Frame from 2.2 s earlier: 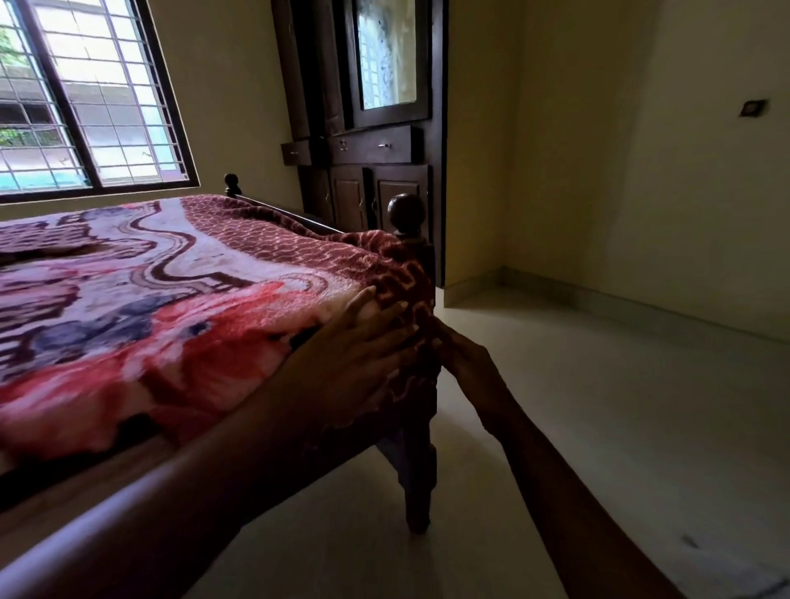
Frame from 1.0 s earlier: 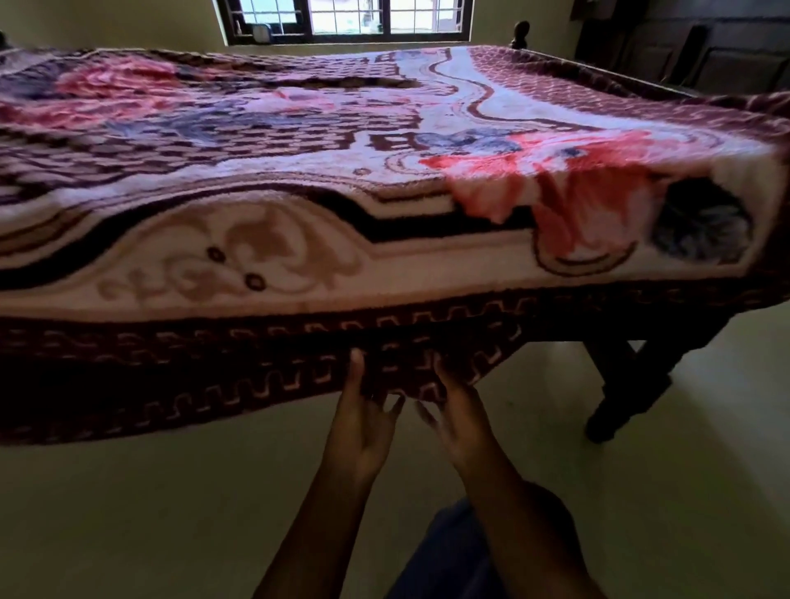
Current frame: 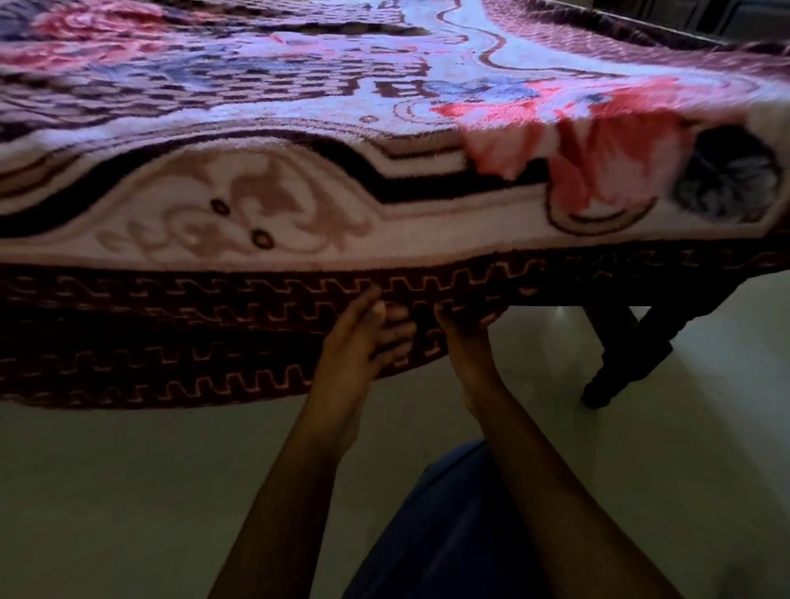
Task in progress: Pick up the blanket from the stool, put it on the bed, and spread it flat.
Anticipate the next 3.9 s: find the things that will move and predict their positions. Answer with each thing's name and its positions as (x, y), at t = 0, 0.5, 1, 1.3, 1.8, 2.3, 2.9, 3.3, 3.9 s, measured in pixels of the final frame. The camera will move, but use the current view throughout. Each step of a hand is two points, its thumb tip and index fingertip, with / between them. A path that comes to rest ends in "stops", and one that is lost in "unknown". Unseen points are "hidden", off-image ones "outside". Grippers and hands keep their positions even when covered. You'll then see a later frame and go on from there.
maroon floral blanket: (333, 148) (337, 142) (336, 125) (344, 133) (355, 132) (346, 134) (323, 128) (319, 124) (346, 119)
left hand: (381, 302)/(386, 292) (324, 272)/(380, 272) (327, 243)/(388, 235) (396, 297)/(422, 285) (394, 257)/(433, 240) (269, 278)/(308, 266) (232, 268)/(308, 250) (266, 268)/(304, 248) (422, 260)/(459, 247)
right hand: (438, 299)/(456, 294) (442, 302)/(461, 298) (454, 252)/(441, 237) (524, 309)/(509, 284) (552, 252)/(524, 229) (432, 323)/(423, 300) (410, 284)/(382, 265) (398, 269)/(382, 252) (541, 281)/(528, 262)

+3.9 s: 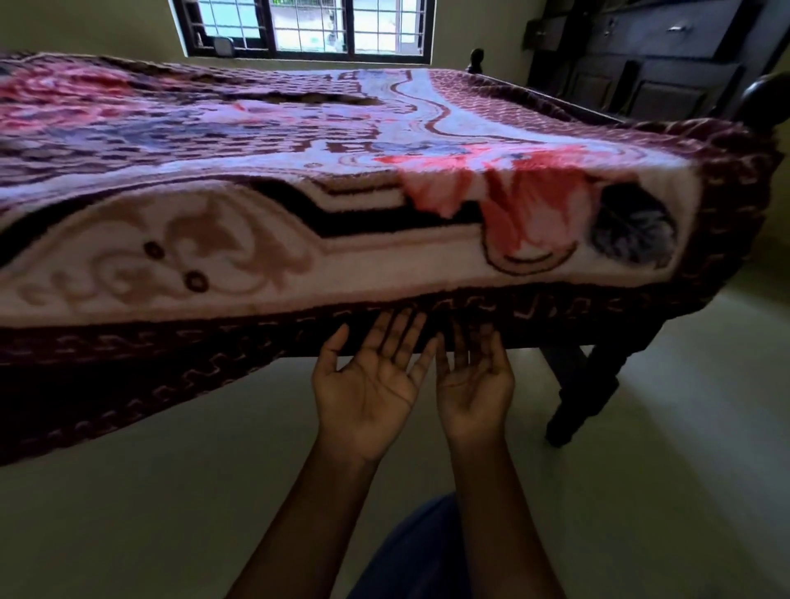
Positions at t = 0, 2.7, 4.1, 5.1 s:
maroon floral blanket: (296, 185) (228, 10) (102, 227) (102, 227)
left hand: (366, 318)/(405, 301) (437, 249)/(425, 204) unknown
right hand: (486, 328)/(474, 311) (453, 249)/(455, 202) unknown

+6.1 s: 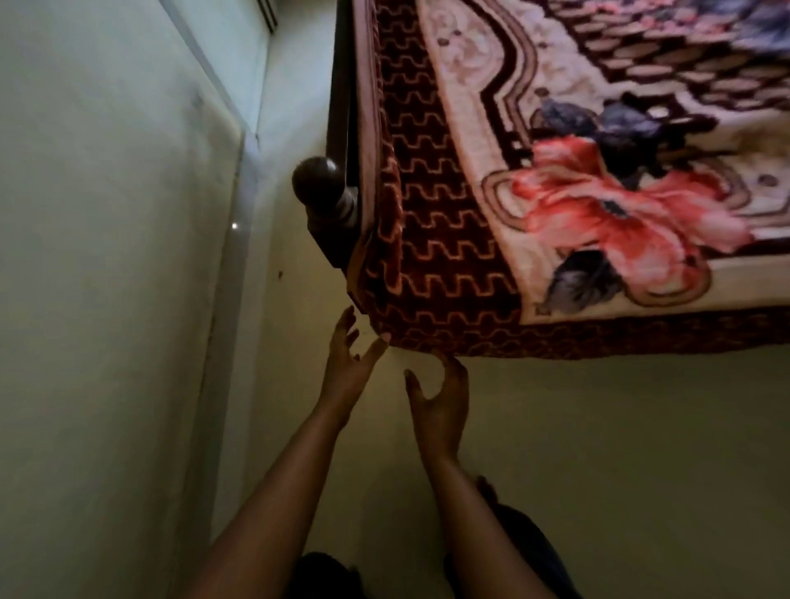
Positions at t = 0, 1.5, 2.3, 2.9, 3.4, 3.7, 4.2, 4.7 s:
maroon floral blanket: (592, 173) (559, 261) (545, 274) (557, 273) (558, 272) (563, 274) (585, 259) (580, 268)
left hand: (385, 330)/(351, 301) (408, 372)/(409, 359) (431, 386)/(424, 375) (426, 401)/(427, 384) (423, 393)/(430, 370) (422, 394)/(431, 379) (403, 351)/(422, 339) (372, 348)/(414, 331)
right hand: (406, 367)/(437, 347) (427, 396)/(420, 392) (433, 402)/(428, 382) (438, 390)/(443, 377) (445, 400)/(450, 386) (434, 390)/(441, 379) (443, 354)/(446, 357) (443, 358)/(445, 370)

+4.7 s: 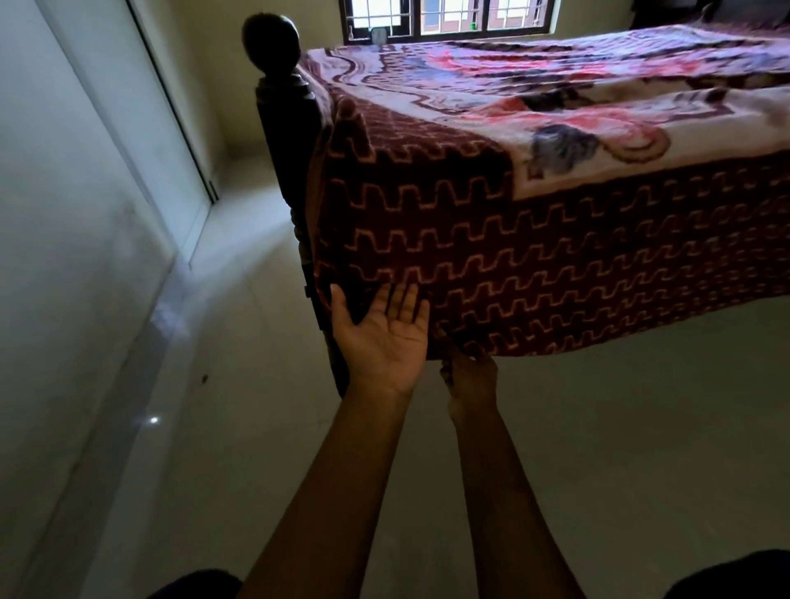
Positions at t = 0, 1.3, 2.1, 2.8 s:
maroon floral blanket: (549, 173) (524, 148) (522, 141) (578, 140)
left hand: (347, 282)/(396, 282) (354, 237)/(390, 234) (332, 240)/(375, 228) (475, 319)/(492, 311)
right hand: (439, 337)/(446, 346) (439, 300)/(426, 274) (453, 233)/(426, 210) (597, 295)/(567, 293)

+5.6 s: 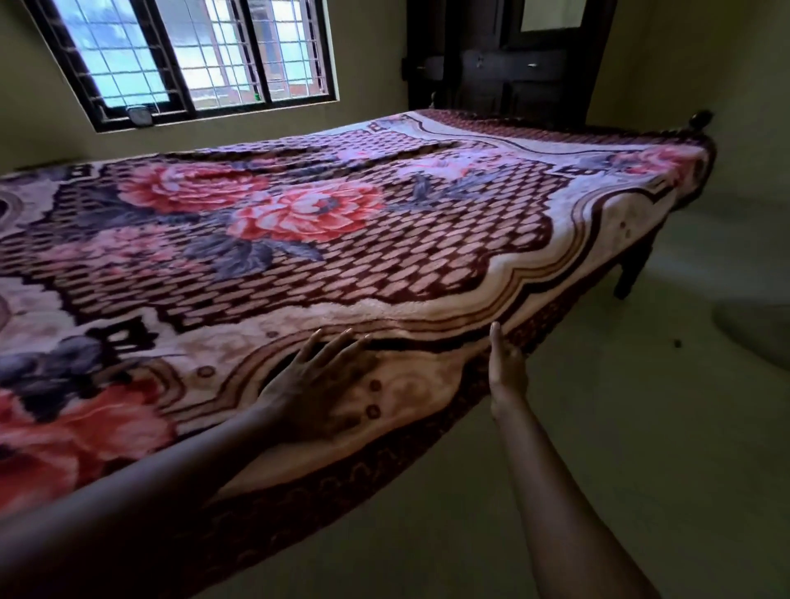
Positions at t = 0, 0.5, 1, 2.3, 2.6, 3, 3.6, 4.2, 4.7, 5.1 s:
maroon floral blanket: hidden hidden (271, 299) (235, 374) (237, 389) (239, 386) (239, 383) (218, 376) (221, 366) (216, 362)

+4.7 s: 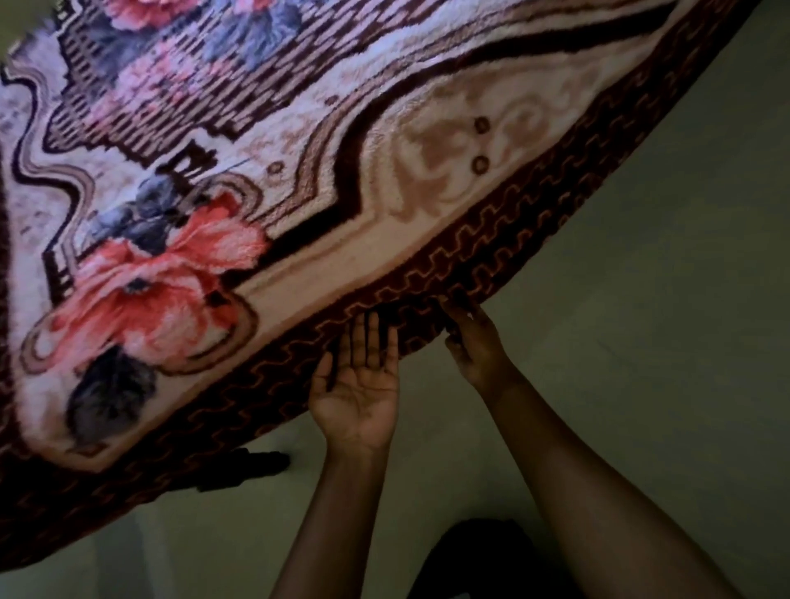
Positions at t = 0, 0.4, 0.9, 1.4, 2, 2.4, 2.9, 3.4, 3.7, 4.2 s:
maroon floral blanket: (296, 173) (287, 166) (270, 143) (293, 184) (327, 210) (334, 251) (319, 240) (321, 244) (310, 207) (307, 173)
left hand: (337, 345)/(356, 313) (302, 331)/(316, 287) (267, 321)/(283, 266) (331, 340)/(344, 315) (397, 385)/(406, 375) (387, 369)/(377, 326) (386, 331)/(387, 320) (329, 354)/(348, 317) (283, 334)/(323, 302) (281, 350)/(307, 295)
right hand: (440, 302)/(441, 293) (430, 281)/(423, 270) (421, 246)/(389, 233) (433, 295)/(420, 285) (465, 320)/(458, 316) (438, 296)/(412, 275) (449, 318)/(434, 296) (442, 301)/(424, 293) (418, 289)/(384, 272) (397, 249)/(373, 236)

